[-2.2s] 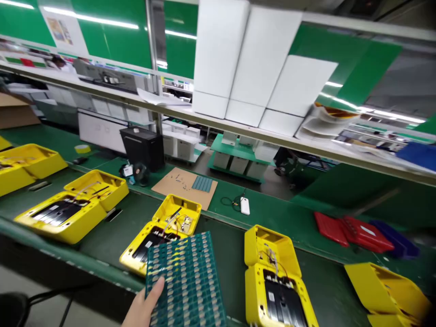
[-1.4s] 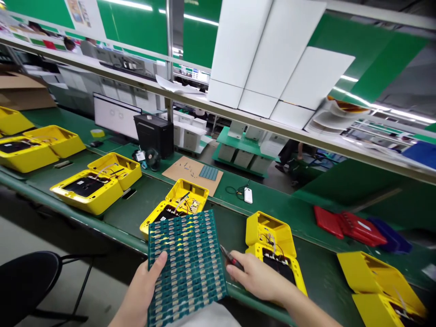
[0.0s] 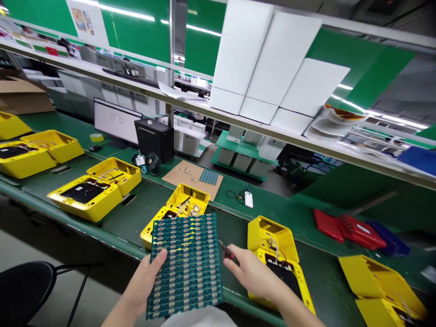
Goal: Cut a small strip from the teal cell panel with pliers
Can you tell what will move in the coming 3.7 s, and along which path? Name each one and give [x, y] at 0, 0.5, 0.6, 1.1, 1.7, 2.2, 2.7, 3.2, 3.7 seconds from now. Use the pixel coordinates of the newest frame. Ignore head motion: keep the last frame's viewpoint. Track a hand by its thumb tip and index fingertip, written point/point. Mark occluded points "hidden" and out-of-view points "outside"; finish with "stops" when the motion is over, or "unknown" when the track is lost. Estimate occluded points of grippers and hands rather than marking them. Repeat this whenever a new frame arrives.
large teal cell panel: [185, 264] [185, 267] [185, 267] [187, 274] [184, 274] [183, 276] [182, 278] [181, 280] [177, 267]
red and black pliers: [229, 253] [229, 253] [229, 253] [229, 263] [230, 248] [230, 249] [229, 253] [228, 254] [224, 254]
left hand: [171, 250]/[175, 246] [171, 253]/[174, 249] [170, 254]/[174, 249] [168, 254]/[177, 247] [169, 256]/[172, 252] [167, 257]/[171, 253] [166, 261]/[171, 256] [164, 262]/[168, 255] [161, 255]/[168, 246]
right hand: [227, 260]/[230, 263] [226, 259]/[230, 263] [226, 258]/[230, 262] [223, 270]/[221, 277] [227, 254]/[229, 257] [227, 255]/[228, 258] [225, 257]/[229, 261] [224, 261]/[229, 266] [220, 262]/[219, 264]

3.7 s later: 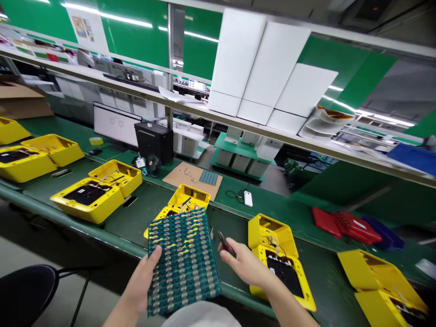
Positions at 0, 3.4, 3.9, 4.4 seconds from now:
large teal cell panel: [183, 261] hidden hidden [170, 185]
red and black pliers: [227, 246] hidden [221, 196] [224, 201]

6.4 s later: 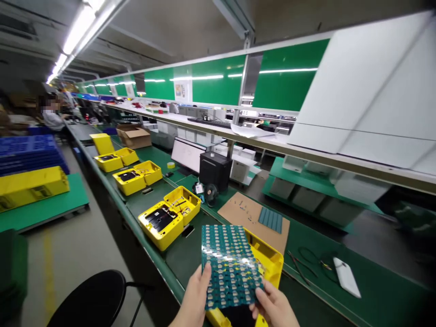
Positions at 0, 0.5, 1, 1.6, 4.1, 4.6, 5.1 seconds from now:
large teal cell panel: [230, 265] [219, 267] [190, 242] [192, 223] [268, 236] stops
left hand: [209, 262]/[216, 258] [194, 259]/[204, 259] [158, 230]/[168, 234] [164, 205]/[171, 208] unknown
right hand: [255, 287]/[247, 284] [238, 284]/[235, 290] unknown

